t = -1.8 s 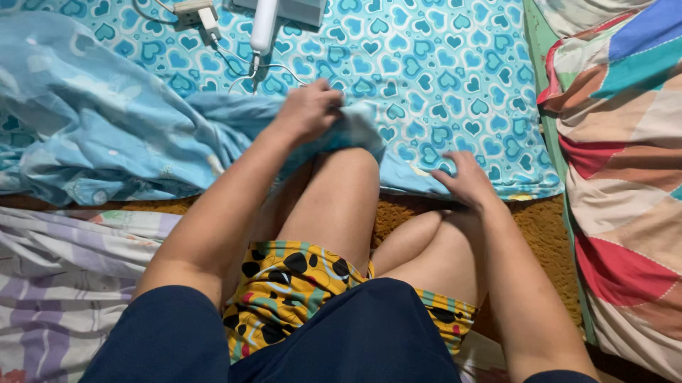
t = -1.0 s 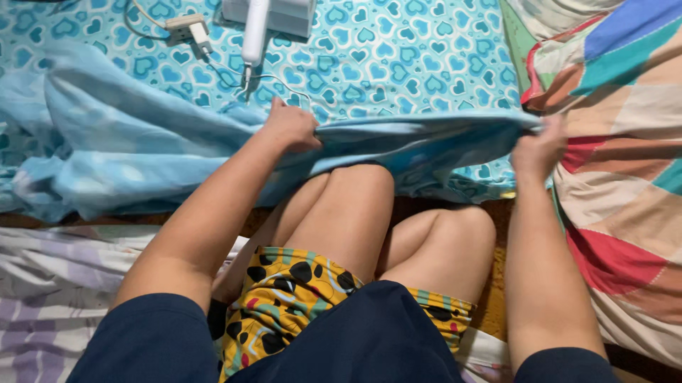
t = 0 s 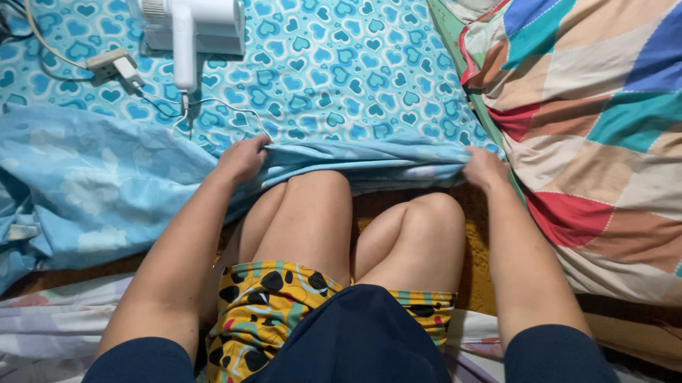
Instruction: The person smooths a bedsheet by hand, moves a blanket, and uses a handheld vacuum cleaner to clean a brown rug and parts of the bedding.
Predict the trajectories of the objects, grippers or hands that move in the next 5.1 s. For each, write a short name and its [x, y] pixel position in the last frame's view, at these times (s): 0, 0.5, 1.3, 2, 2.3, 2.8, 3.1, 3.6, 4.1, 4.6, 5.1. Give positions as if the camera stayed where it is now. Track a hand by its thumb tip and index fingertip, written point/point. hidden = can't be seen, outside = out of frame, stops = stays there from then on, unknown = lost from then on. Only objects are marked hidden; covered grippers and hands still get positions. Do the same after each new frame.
light blue blanket: [176, 179] [185, 172] [154, 176] [113, 195] [124, 192] [376, 191] [389, 186] [386, 186] [404, 198] [442, 245] [470, 276]
blue heart-patterned bedsheet: [298, 74] [298, 74] [298, 74] [298, 74] [298, 74] [298, 74] [298, 74] [298, 74] [334, 77] [375, 101] [386, 118]
left hand: [268, 152]/[270, 144] [268, 149]/[267, 141] [237, 190]/[239, 155] [223, 200]/[229, 193] [283, 118]/[282, 114] [364, 205]/[374, 178] [363, 212]/[373, 188] [384, 204]/[365, 187] [369, 209]/[375, 190] [398, 248]/[408, 233] [429, 273]/[432, 253]
right hand: [468, 166]/[464, 150] [477, 182]/[491, 148] [436, 184]/[439, 158] [451, 194]/[442, 179] [443, 194]/[440, 190] [438, 191]/[468, 192] [432, 194]/[460, 193] [431, 199]/[458, 201] [415, 197]/[425, 199] [465, 238]/[458, 235] [458, 274]/[462, 280]

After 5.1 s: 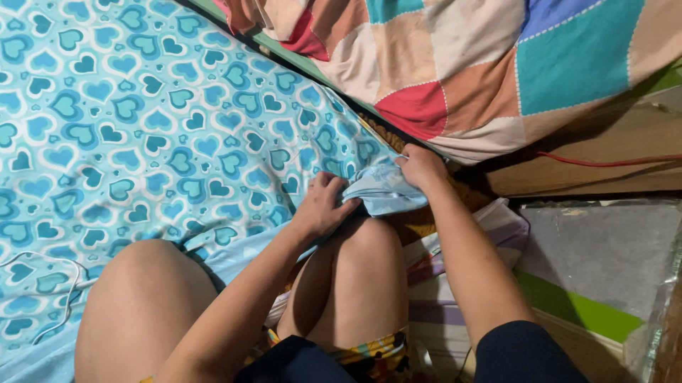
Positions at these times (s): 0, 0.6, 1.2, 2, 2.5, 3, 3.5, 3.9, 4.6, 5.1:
light blue blanket: [368, 191] [362, 197] [355, 198] [363, 197] [359, 201] [355, 205] [329, 238] [329, 238] [357, 229] [352, 228]
blue heart-patterned bedsheet: [160, 138] [163, 148] [148, 156] [143, 156] [140, 153] [136, 159] [138, 152] [139, 166] [150, 159] [130, 172]
left hand: [358, 203]/[346, 181] [334, 225]/[328, 206] [342, 217]/[340, 207] [358, 221]/[342, 198] [345, 220]/[338, 212] [355, 221]/[347, 206] [346, 206]/[339, 185] [333, 175]/[337, 154] [356, 197]/[357, 192] [358, 196]/[357, 191]
right hand: [394, 159]/[404, 157] [423, 141]/[428, 142] [381, 156]/[401, 137] [396, 136]/[400, 129] [402, 137]/[406, 133] [399, 136]/[408, 133] [393, 149]/[399, 144] [384, 162]/[390, 154] stops

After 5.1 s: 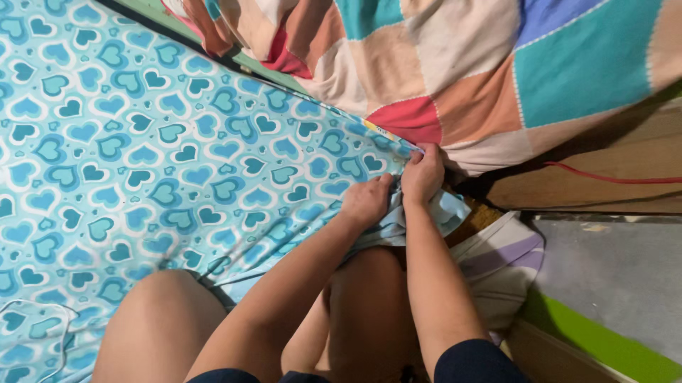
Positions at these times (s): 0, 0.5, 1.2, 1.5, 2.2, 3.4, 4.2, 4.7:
light blue blanket: [384, 223] [340, 245] stops
blue heart-patterned bedsheet: [160, 170] [168, 169] [165, 163] [154, 162] [145, 172] [135, 153] [135, 158] [143, 163]
left hand: [386, 190]/[385, 186] [366, 163]/[364, 138] [388, 173]/[363, 145] [382, 185]/[353, 152] [392, 186]/[393, 118] [305, 137]/[290, 111] [302, 140]/[292, 117] [303, 126]/[302, 122]
right hand: [418, 151]/[421, 146] [404, 155]/[411, 150] [397, 162]/[394, 153] [393, 158]/[400, 167] [391, 160]/[405, 150] [314, 86]/[328, 90] [340, 100]/[340, 105] [326, 124]/[338, 112]

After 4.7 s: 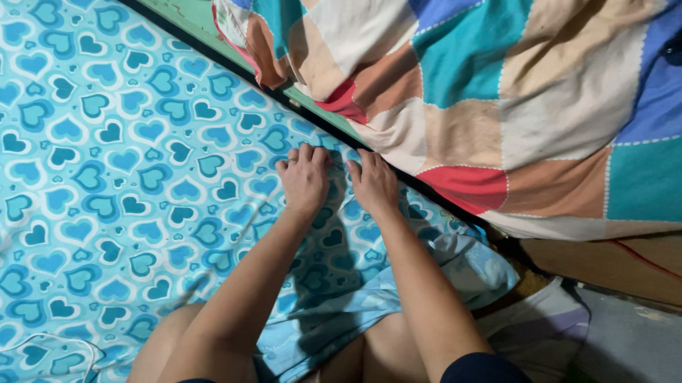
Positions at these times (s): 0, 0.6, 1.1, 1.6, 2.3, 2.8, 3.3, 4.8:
blue heart-patterned bedsheet: [165, 186] [165, 192] [176, 184] [194, 178] [184, 170] [183, 165] [169, 174] [39, 233]
left hand: [327, 161]/[326, 157] [334, 173]/[336, 166] [380, 224]/[370, 202] [383, 222]/[378, 204] [379, 215]/[376, 207] [380, 219]/[378, 217] [376, 215]/[373, 208] [130, 271]/[124, 267]
right hand: [349, 161]/[361, 149] [367, 164]/[368, 164] [374, 175]/[369, 181] [384, 172]/[384, 174] [352, 170]/[366, 170] [346, 181]/[360, 170] [340, 159]/[361, 162] [237, 283]/[229, 278]

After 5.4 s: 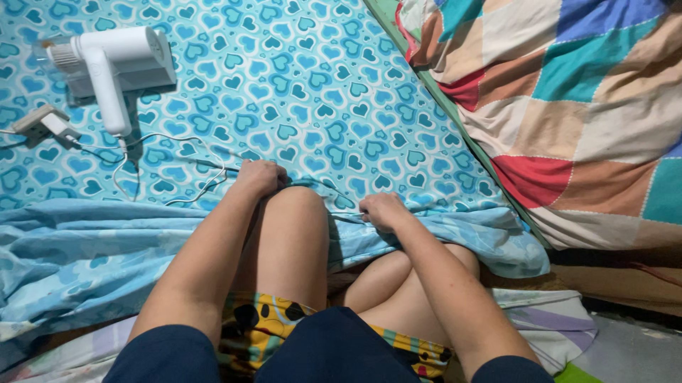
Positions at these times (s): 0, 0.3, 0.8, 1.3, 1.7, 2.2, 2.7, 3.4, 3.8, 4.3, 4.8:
light blue blanket: [336, 243] [336, 243] [336, 243] [336, 243] [356, 226] [394, 251] [382, 256] [399, 231] stops
blue heart-patterned bedsheet: [272, 112] [268, 109] [309, 113] stops
white handheld vacuum cleaner: [109, 66] [109, 66] [109, 66] [109, 66] [109, 66] [109, 66] [109, 66] [164, 44] [157, 54] [391, 104] [487, 152]
white and purple patterned sheet: [543, 324] [543, 324] [543, 324] [543, 324] [543, 324] [543, 324] [543, 324] [543, 324] [543, 324] [543, 324] [537, 356]
left hand: [277, 184]/[281, 183] [285, 186]/[286, 183] [288, 179]/[280, 147] [281, 186]/[282, 159] [289, 162]/[284, 153] [420, 254]/[419, 232] [410, 257]/[407, 241] [193, 98]/[154, 77] [195, 106]/[177, 106] [356, 149]/[355, 129] [422, 185]/[416, 164]
right hand: [364, 218]/[364, 212] [369, 222]/[368, 215] [359, 197]/[370, 170] [361, 186]/[375, 159] [448, 206]/[461, 197] [480, 248]/[489, 242] [474, 246]/[492, 242] [373, 181]/[396, 159] [366, 184]/[389, 163] [441, 194]/[453, 184] [529, 309]/[556, 322]

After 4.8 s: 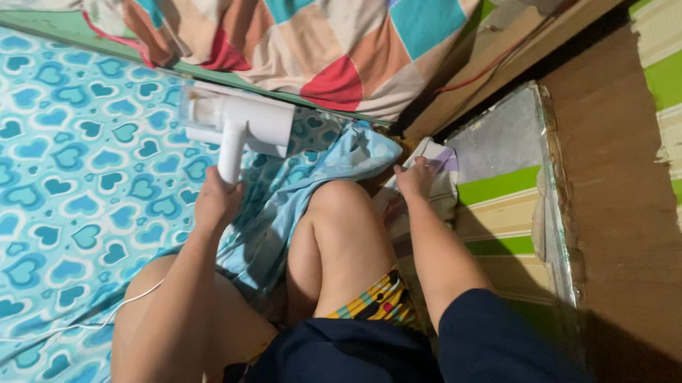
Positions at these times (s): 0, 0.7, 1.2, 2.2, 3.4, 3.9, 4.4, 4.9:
light blue blanket: [272, 218] [272, 218] [272, 218] [272, 218] [350, 200] [340, 227] [317, 196] [317, 196]
white handheld vacuum cleaner: [237, 123] [255, 134] [307, 150] [307, 150] [307, 150] [307, 150] [307, 150] [235, 144]
white and purple patterned sheet: [426, 191] [428, 215] [420, 227] [419, 229] [435, 284] [415, 285] [380, 249] [403, 264]
left hand: [242, 183]/[219, 174] [248, 180]/[216, 162] [365, 194]/[364, 184] [367, 195]/[360, 191] [367, 178]/[360, 151] [365, 174]/[345, 148] [305, 214]/[299, 198] [230, 179]/[218, 181]
right hand: [397, 169]/[415, 159] [414, 189]/[410, 197] [424, 171]/[445, 161] [440, 183]/[437, 182] [422, 226]/[430, 213] [410, 227]/[419, 211] [413, 243]/[409, 243] [405, 267]/[410, 262]

